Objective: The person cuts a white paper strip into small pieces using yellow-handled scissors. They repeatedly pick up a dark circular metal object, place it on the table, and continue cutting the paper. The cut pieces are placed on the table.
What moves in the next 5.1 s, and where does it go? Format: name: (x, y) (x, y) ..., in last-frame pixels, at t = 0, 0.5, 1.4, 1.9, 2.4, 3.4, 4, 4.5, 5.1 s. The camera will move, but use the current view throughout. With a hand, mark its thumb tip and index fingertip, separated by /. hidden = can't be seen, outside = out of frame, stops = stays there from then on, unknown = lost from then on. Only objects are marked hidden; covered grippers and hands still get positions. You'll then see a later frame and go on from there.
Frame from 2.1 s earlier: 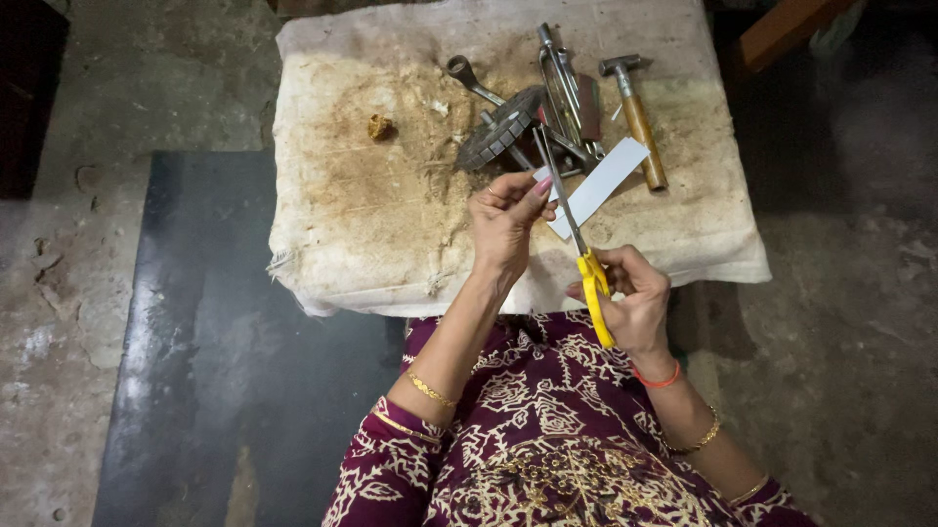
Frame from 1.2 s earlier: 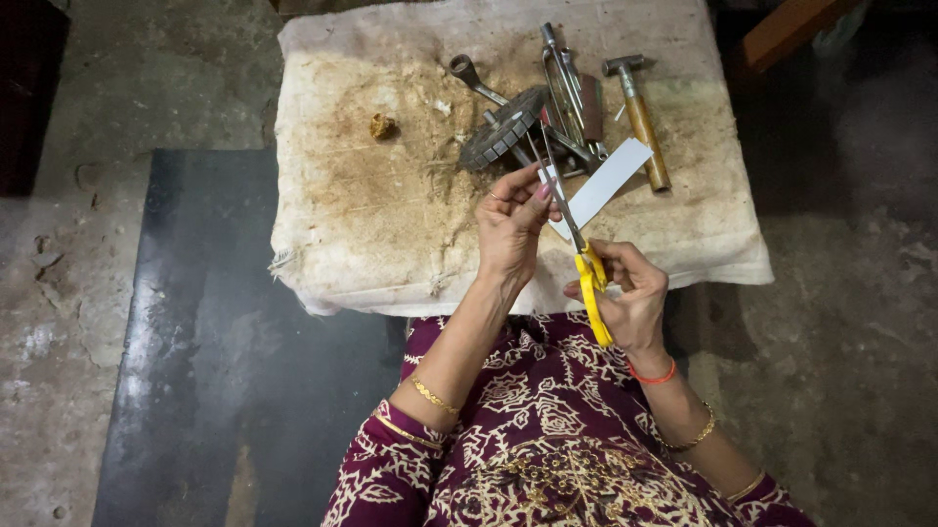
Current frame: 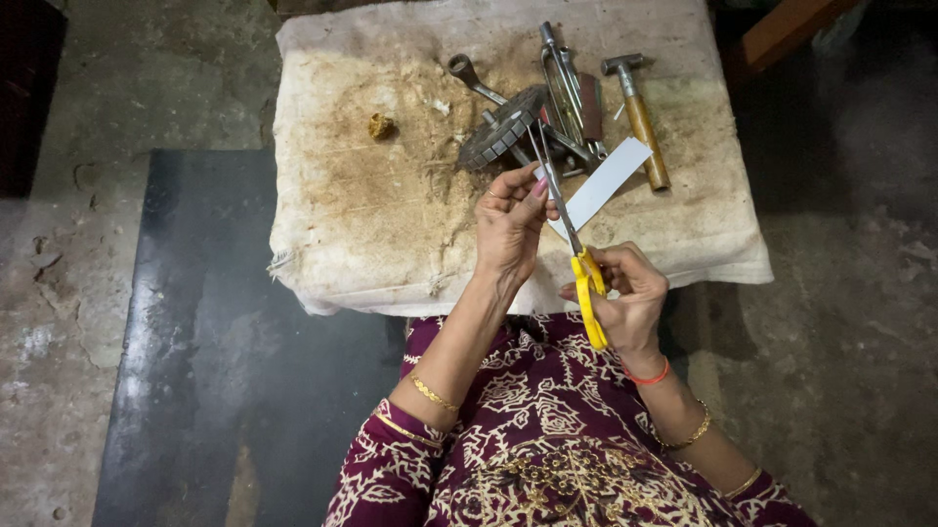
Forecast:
yellow-handled scissors: (576, 246) (578, 247) (586, 245) (587, 245) (587, 241) (609, 217) (613, 162) (611, 161) (606, 153)
small white paper piece: (544, 176) (549, 175) (559, 184) (562, 187) (566, 191) (594, 221) (564, 195) (553, 192) (544, 201)
long white paper strip: (601, 187) (601, 187) (601, 187) (601, 187) (601, 187) (601, 187) (601, 187) (601, 216) (589, 219)
left hand: (542, 187)/(540, 167) (548, 188)/(545, 169) (558, 195)/(557, 176) (558, 197)/(557, 178) (563, 203)/(563, 185) (589, 225)/(590, 209) (557, 198)/(557, 177) (548, 200)/(546, 172) (534, 209)/(524, 180)
right hand: (574, 277)/(584, 260) (573, 276)/(584, 261) (573, 278)/(591, 259) (572, 277)/(592, 255) (572, 276)/(592, 250) (590, 251)/(610, 232) (618, 195)/(636, 168) (614, 202)/(634, 182) (550, 224)/(545, 185)

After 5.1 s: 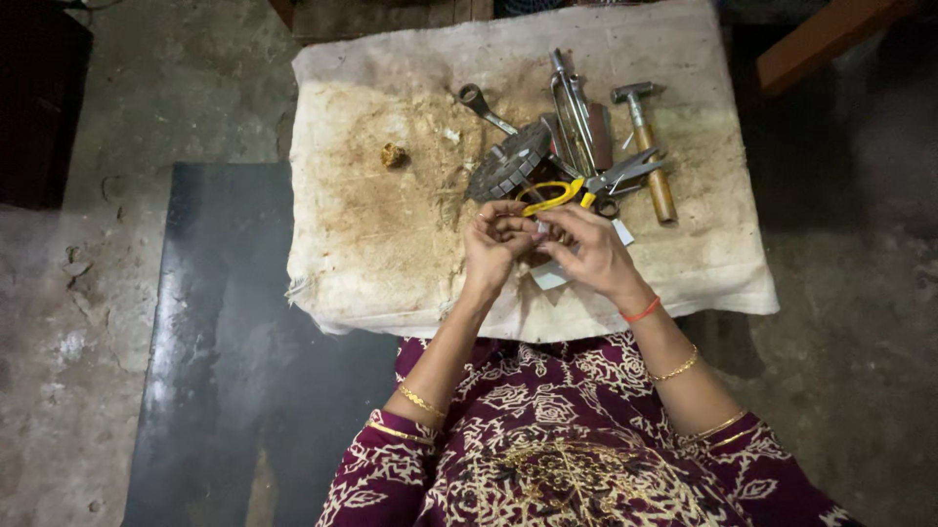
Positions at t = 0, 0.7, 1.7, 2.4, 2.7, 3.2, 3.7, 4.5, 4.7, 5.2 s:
dark slotted metal disc with shaft: (510, 162) (510, 162) (506, 154) (492, 128) (469, 117) (494, 151) stops
left hand: (532, 235)/(522, 206) (526, 222)/(517, 203) (495, 183)/(483, 143) (499, 147)/(484, 121) (475, 129)/(470, 126) (497, 167)/(490, 157) (502, 174)/(498, 170) stops
right hand: (545, 251)/(540, 214) (540, 225)/(539, 214) (540, 162)/(542, 156) (562, 146)/(568, 147) (559, 146)/(566, 147) (565, 142)/(570, 144) (549, 145)/(550, 144) (510, 147)/(515, 145) stops

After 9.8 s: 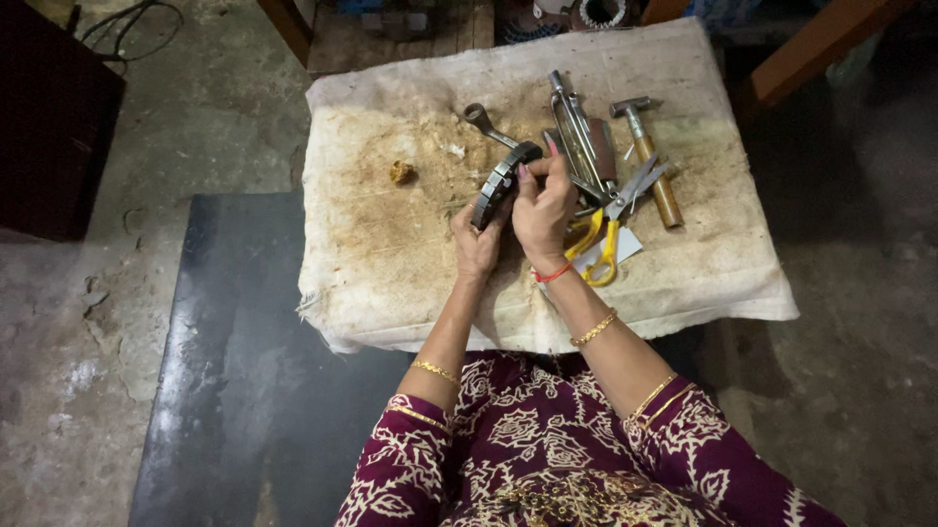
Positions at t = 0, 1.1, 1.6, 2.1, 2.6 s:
right hand: (522, 169)/(534, 173) (526, 193)/(530, 173) (528, 198)/(526, 174) (526, 202)/(526, 180) (521, 204)/(522, 183)

